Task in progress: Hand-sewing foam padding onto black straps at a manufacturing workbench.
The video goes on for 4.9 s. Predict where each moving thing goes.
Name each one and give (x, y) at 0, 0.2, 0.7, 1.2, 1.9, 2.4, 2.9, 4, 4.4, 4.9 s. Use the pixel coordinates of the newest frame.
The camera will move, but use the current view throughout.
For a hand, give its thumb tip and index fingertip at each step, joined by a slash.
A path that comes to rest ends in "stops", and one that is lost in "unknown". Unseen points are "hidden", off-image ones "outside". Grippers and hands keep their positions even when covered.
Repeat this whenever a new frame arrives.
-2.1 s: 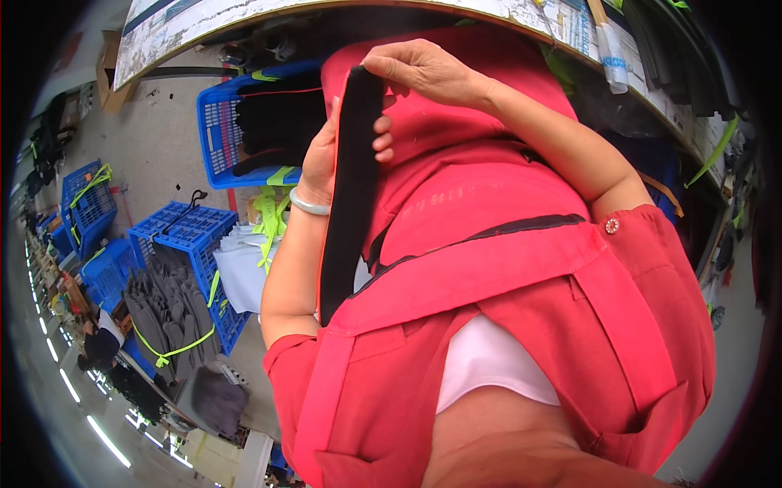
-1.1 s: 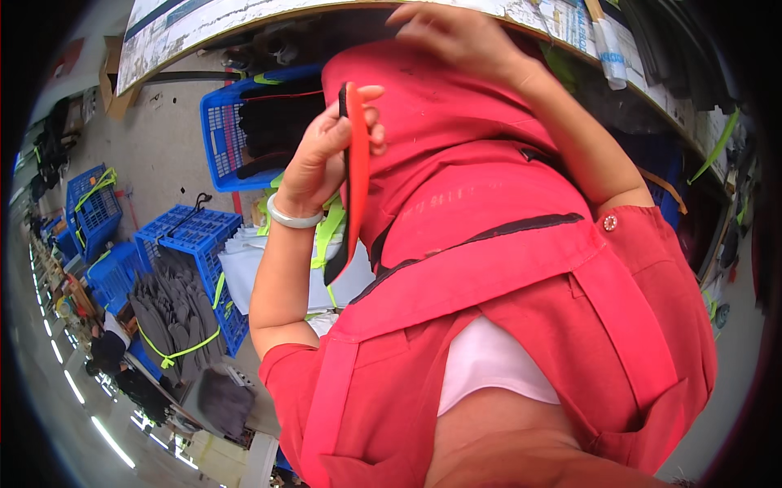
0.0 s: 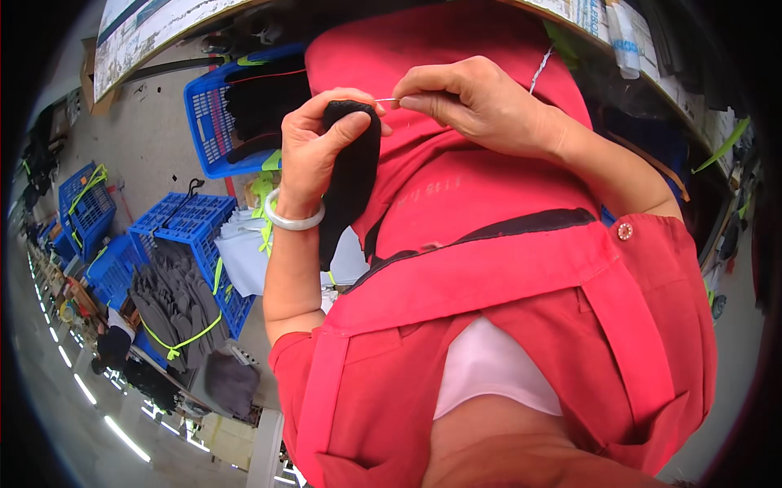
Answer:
black and red padded strap: (349, 183) (352, 182) (359, 179) (360, 181) (375, 177) (375, 179) (359, 160) (241, 82) (253, 80) (249, 83)
yellow-handled awl: (393, 100) (393, 107) (385, 105) (394, 123) (402, 133) (407, 121) hidden outside stops
left hand: (366, 115)/(372, 101) (375, 122)/(379, 110) (371, 105)/(374, 94) (387, 130)/(390, 116) (397, 133)/(400, 122) (406, 127)/(408, 114) (380, 97)/(362, 51) (320, 104)/(326, 96) (277, 77)/(291, 62) (272, 74)/(285, 55)
right hand: (413, 103)/(404, 95) (411, 109)/(405, 104) (396, 107)/(389, 125) (412, 118)/(413, 113) (417, 124)/(417, 147) (426, 114)/(429, 107) outside (346, 118)/(354, 112) (348, 73)/(352, 68) (355, 73)/(346, 62)

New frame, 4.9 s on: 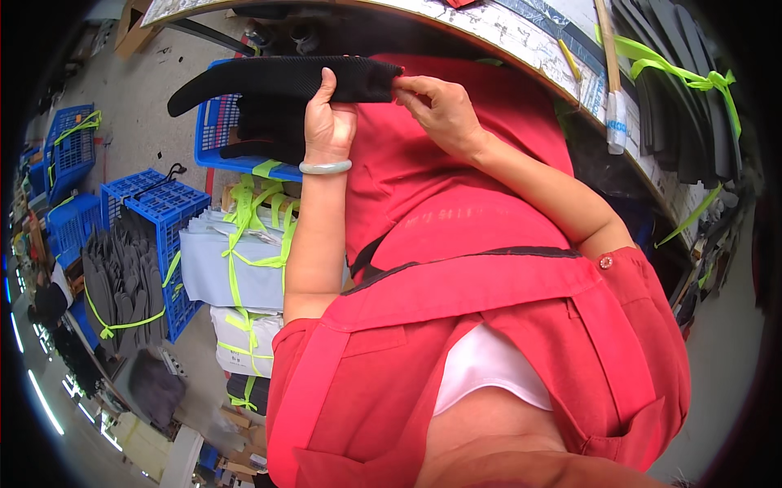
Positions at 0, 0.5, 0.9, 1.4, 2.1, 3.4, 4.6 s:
black and red padded strap: (283, 77) (284, 77) (297, 79) (324, 97) (319, 97) (267, 144) hidden
left hand: (323, 70)/(338, 60) (330, 70)/(342, 62) (352, 78)/(368, 70) (214, 114)/(233, 100) (275, 96)/(286, 89) (302, 167)/(311, 170) outside
right hand: (400, 95)/(394, 83) (400, 91)/(391, 91) (409, 95)/(414, 99) (418, 94)/(414, 89) (407, 101)/(398, 99) (349, 121)/(344, 123) (645, 124)/(647, 119)

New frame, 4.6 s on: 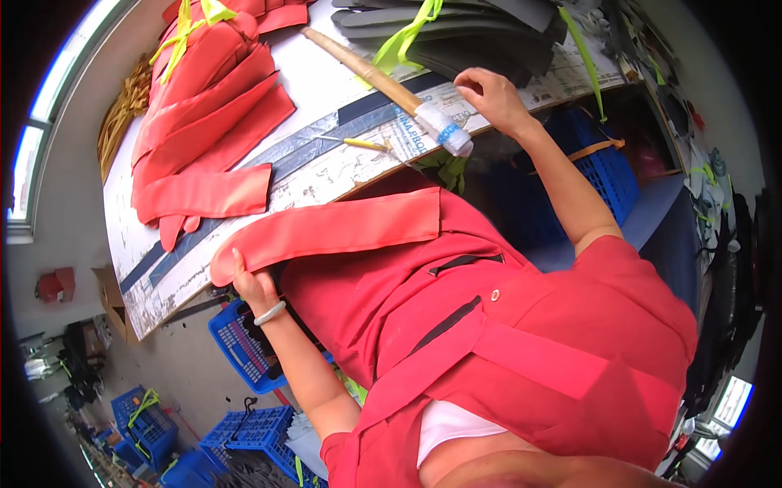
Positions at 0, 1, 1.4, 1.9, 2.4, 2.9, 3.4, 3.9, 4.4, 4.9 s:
red and black strap sleeve: (324, 229) (326, 228) (325, 228) (321, 232) (269, 225) (281, 297) (297, 305) (319, 253) (308, 248) (357, 229)
gray foam padding strip: hidden (422, 53) (433, 50) (490, 80) (332, 233) (351, 273) (351, 286) (367, 288) (369, 274) (389, 250)
left hand: (235, 250)/(240, 239) (230, 253)/(237, 241) (232, 251)/(238, 240) (229, 255)/(236, 243) (201, 283)/(208, 258) (228, 310)/(228, 294) (237, 325)/(239, 294) (246, 317)/(253, 288) (288, 304)/(289, 287) (284, 317)/(293, 316)
right hand: (461, 91)/(458, 84) (436, 62)/(439, 41) (460, 66)/(464, 53) (500, 83)/(496, 84) (358, 225)/(363, 214) (259, 282)/(258, 263) (258, 298)/(263, 272) (277, 304)/(280, 290) (298, 310)/(306, 291) (304, 258)/(307, 253)

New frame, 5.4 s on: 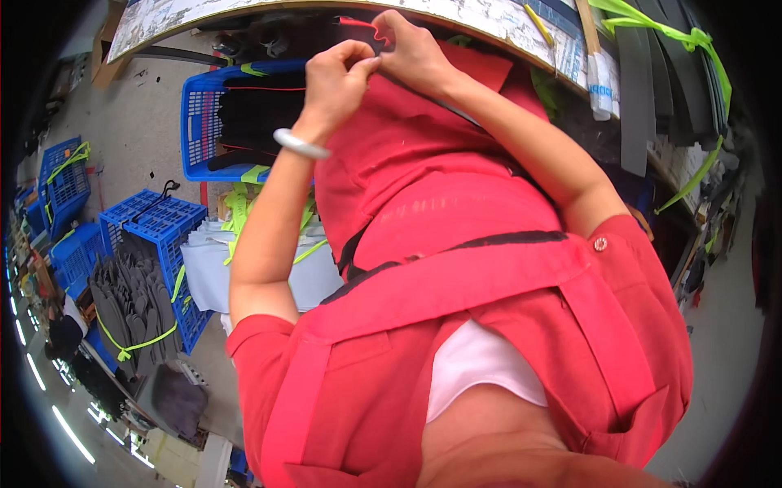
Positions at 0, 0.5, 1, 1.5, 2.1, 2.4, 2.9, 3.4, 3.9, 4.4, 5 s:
red and black strap sleeve: (458, 61) (234, 20) (273, 69) (313, 65) (305, 56) (302, 53) (300, 43) (286, 59) (303, 53) stops
gray foam padding strip: (464, 116) (442, 115) (446, 129) (469, 134) (472, 146) (396, 103) (429, 109) (378, 100) (440, 104) (379, 95) (426, 111)
left hand: (372, 57)/(372, 58) (213, 43)/outside (306, 34)/(331, 22) (349, 41)/(373, 43) (352, 48)/(356, 47) (350, 45)/(361, 41) (342, 44)/(355, 41) (344, 52)/(349, 45) (344, 41)/(351, 39) (331, 44)/(350, 38) (339, 45)/(355, 41)
right hand: (371, 54)/(376, 23) (306, 42)/(290, 16) (338, 41)/outside (379, 89)/(361, 67) (386, 106)/(369, 87) (397, 110)/(378, 89) (369, 87)/(354, 71) (384, 110)/(356, 79) (378, 87)/(373, 79) (386, 101)/(357, 80) (374, 90)/(352, 72)

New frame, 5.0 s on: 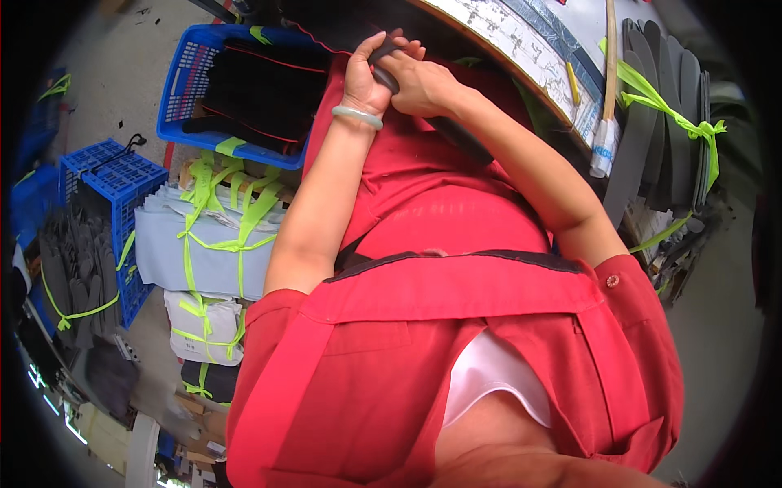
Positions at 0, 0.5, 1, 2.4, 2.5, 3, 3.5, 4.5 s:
red and black strap sleeve: (342, 27) (333, 30) (348, 27) (350, 30) (352, 27) (357, 33) (366, 34) (296, 28)
gray foam padding strip: (446, 128) (404, 102) (441, 129) (395, 92) (388, 86) (404, 92) (387, 87) hidden
left hand: (384, 35)/(400, 36) (379, 39)/(382, 36) (380, 32)/(389, 33) (381, 29)/(396, 35) (379, 30)/(386, 32) (373, 29)/(398, 33) (374, 35)/(384, 36) (351, 76)/(357, 59)
right hand: (402, 92)/(383, 66) (411, 114)/(387, 77) (399, 95)/(385, 74) (409, 101)/(394, 80) (404, 98)/(393, 80) (421, 90)/(392, 69) (421, 99)/(396, 76) (400, 79)/(388, 59)

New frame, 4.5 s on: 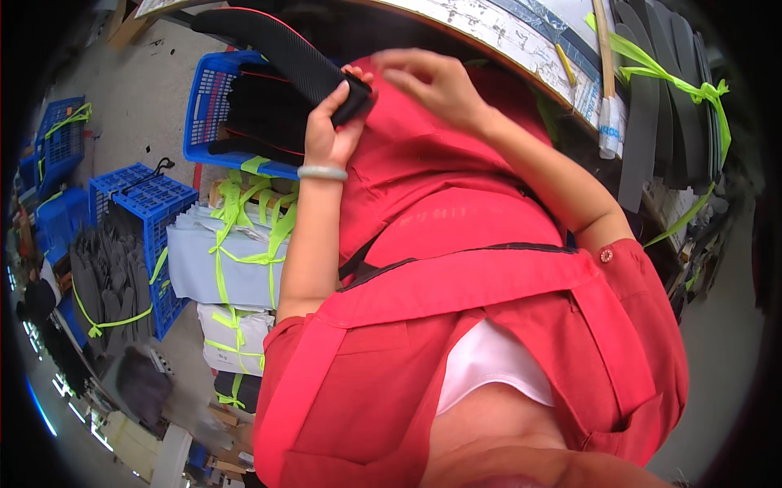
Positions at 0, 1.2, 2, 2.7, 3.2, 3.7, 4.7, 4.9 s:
red and black strap sleeve: (291, 51) (434, 45) (276, 59) (260, 81) (296, 117) (297, 121) (344, 182) (348, 190)
left hand: (347, 87)/(352, 72) (410, 138)/(415, 155) (342, 80)/(340, 74) (369, 116)/(364, 97) (268, 97)/(268, 92) (231, 92)/(232, 91) (367, 120)/(369, 114) (380, 115)/(379, 111)
right hand: (387, 83)/(375, 66) outside (370, 129)/(373, 131) (361, 102)/(375, 101) (385, 150)/(401, 139) (397, 151)/(415, 142) (355, 63)/(365, 72) (348, 77)/(360, 79)

